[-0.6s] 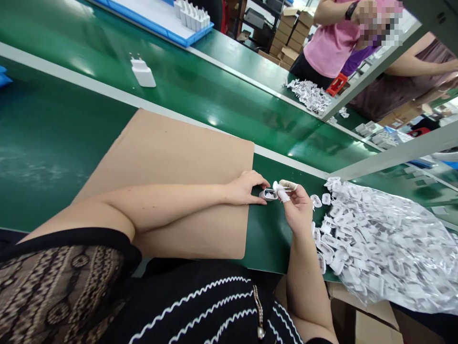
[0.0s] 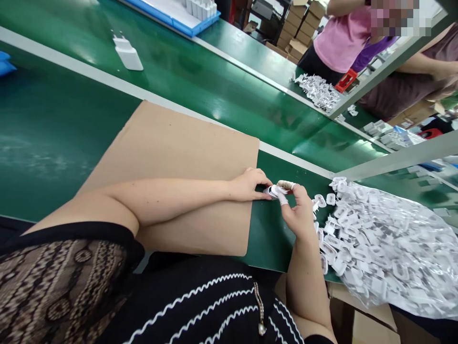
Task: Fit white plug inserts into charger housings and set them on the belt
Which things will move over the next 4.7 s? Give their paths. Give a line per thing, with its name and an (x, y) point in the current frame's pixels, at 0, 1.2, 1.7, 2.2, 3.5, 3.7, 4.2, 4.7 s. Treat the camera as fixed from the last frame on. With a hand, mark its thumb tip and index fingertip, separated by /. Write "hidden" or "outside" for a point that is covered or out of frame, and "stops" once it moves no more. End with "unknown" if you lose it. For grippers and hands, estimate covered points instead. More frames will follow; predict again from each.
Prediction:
white charger housing: (270, 192) (274, 193) (272, 192) (270, 194) (275, 132) (260, 120) (258, 106) (258, 106)
white two-pin plug insert: (275, 190) (290, 187) (276, 189) (273, 192) (282, 129) (265, 116) (267, 93) (267, 93)
white two-pin plug insert: hidden hidden hidden hidden hidden (303, 198) (288, 197) (280, 194)
left hand: (271, 199)/(273, 191) (271, 199)/(274, 192) (271, 200)/(273, 192) (271, 199)/(273, 192) (266, 135)/(262, 129) (255, 124)/(250, 116) (289, 186)/(284, 186) (285, 191)/(282, 188)
right hand: (280, 195)/(279, 185) (289, 189)/(299, 179) (282, 192)/(280, 184) (284, 196)/(277, 188) (308, 204)/(303, 194) (306, 203)/(303, 194) (289, 198)/(290, 180) (287, 197)/(283, 187)

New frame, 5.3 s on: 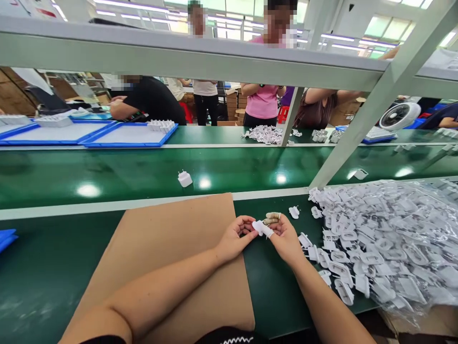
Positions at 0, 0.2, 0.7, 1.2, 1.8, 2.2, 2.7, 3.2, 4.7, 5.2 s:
white charger housing: (361, 174) (361, 174) (361, 174) (361, 174) (361, 174) (361, 174) (361, 174) (361, 174) (361, 174) (280, 179)
white two-pin plug insert: (258, 227) (260, 229) (259, 230) (259, 230) (259, 231) (258, 230) (258, 230) (258, 232) (245, 245) (246, 243)
left hand: (260, 232)/(256, 222) (260, 233)/(255, 222) (259, 234)/(256, 234) (257, 234)/(256, 237) (256, 237)/(255, 239) (256, 237)/(255, 238) (258, 238)/(255, 239) (258, 238)/(255, 239) (271, 184)/(264, 184) (282, 185)/(284, 180)
right hand: (262, 227)/(265, 217) (259, 229)/(261, 219) (257, 230)/(259, 222) (257, 231)/(259, 223) (257, 231)/(259, 224) (257, 231)/(259, 224) (257, 232)/(259, 225) (257, 232)/(258, 225) (261, 251)/(249, 244) (263, 249)/(250, 240)

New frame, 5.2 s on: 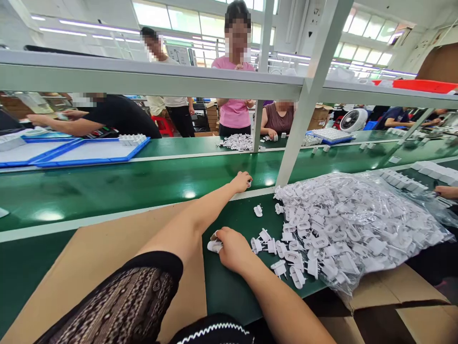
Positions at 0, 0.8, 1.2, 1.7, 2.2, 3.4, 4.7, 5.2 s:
white charger housing: (248, 181) (159, 244) (142, 242) (103, 248) (76, 248) outside stops
white two-pin plug insert: (213, 247) (127, 241) (85, 240) (59, 250) (114, 242) outside stops
white two-pin plug insert: hidden hidden hidden hidden hidden (231, 219) (220, 224) (219, 227)
left hand: (251, 186)/(253, 182) (221, 244)/(219, 232) (219, 243)/(219, 235) (218, 243)/(214, 240) (219, 242)/(213, 241) (209, 201)/(207, 199) (217, 228)/(219, 229) (217, 231)/(217, 233)
right hand: (225, 248)/(212, 241) (218, 224)/(223, 214) (218, 226)/(221, 213) (219, 233)/(212, 230) (221, 235)/(213, 228) (237, 225)/(229, 220) (216, 225)/(222, 216) (213, 228)/(220, 222)

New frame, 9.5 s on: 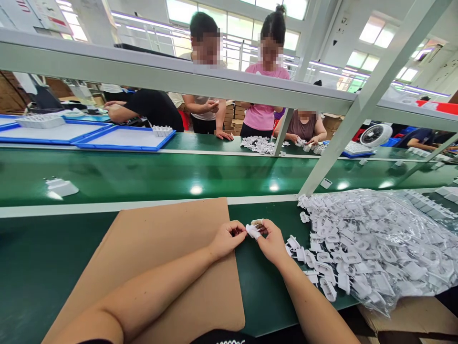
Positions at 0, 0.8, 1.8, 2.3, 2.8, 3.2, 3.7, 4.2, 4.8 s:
white charger housing: (326, 183) (326, 183) (326, 183) (326, 183) (326, 183) (326, 183) (326, 183) (268, 186) (253, 214)
white two-pin plug insert: (250, 230) (250, 230) (250, 230) (250, 230) (250, 231) (250, 231) (256, 231) (261, 236) (273, 220)
left hand: (247, 233)/(246, 234) (248, 234)/(246, 235) (247, 234)/(246, 235) (248, 235)/(246, 235) (248, 235)/(246, 235) (248, 236)/(246, 235) (242, 224)/(239, 216) (265, 191)/(259, 182) (256, 218)/(252, 211)
right hand: (249, 229)/(251, 225) (249, 229)/(251, 226) (250, 229)/(251, 226) (250, 229)/(250, 226) (250, 230)/(251, 226) (249, 229)/(251, 225) (254, 229)/(253, 225) (258, 239)/(252, 235) (266, 217)/(266, 211)

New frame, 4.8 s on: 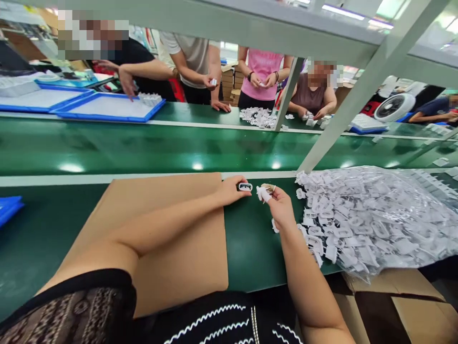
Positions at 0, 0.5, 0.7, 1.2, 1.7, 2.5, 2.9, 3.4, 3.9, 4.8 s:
white charger housing: (245, 187) (211, 208) (205, 206) (200, 207) (200, 206) (229, 203) (218, 158) (189, 154) stops
white two-pin plug insert: (261, 193) (210, 205) (199, 204) (191, 205) (195, 204) (231, 199) (219, 154) (185, 147) stops
left hand: (251, 193)/(247, 186) (243, 217)/(241, 209) (243, 216)/(239, 210) (242, 216)/(239, 211) (242, 216)/(238, 211) (244, 210)/(241, 204) (224, 163)/(220, 157) (235, 190)/(239, 185) (245, 215)/(247, 208) (241, 213)/(246, 208)
right hand: (260, 192)/(260, 186) (245, 204)/(243, 198) (246, 207)/(238, 203) (248, 208)/(239, 206) (247, 209)/(237, 207) (246, 207)/(247, 189) (247, 203)/(242, 201) (249, 196)/(238, 197) (241, 205)/(231, 215) (245, 197)/(238, 211)

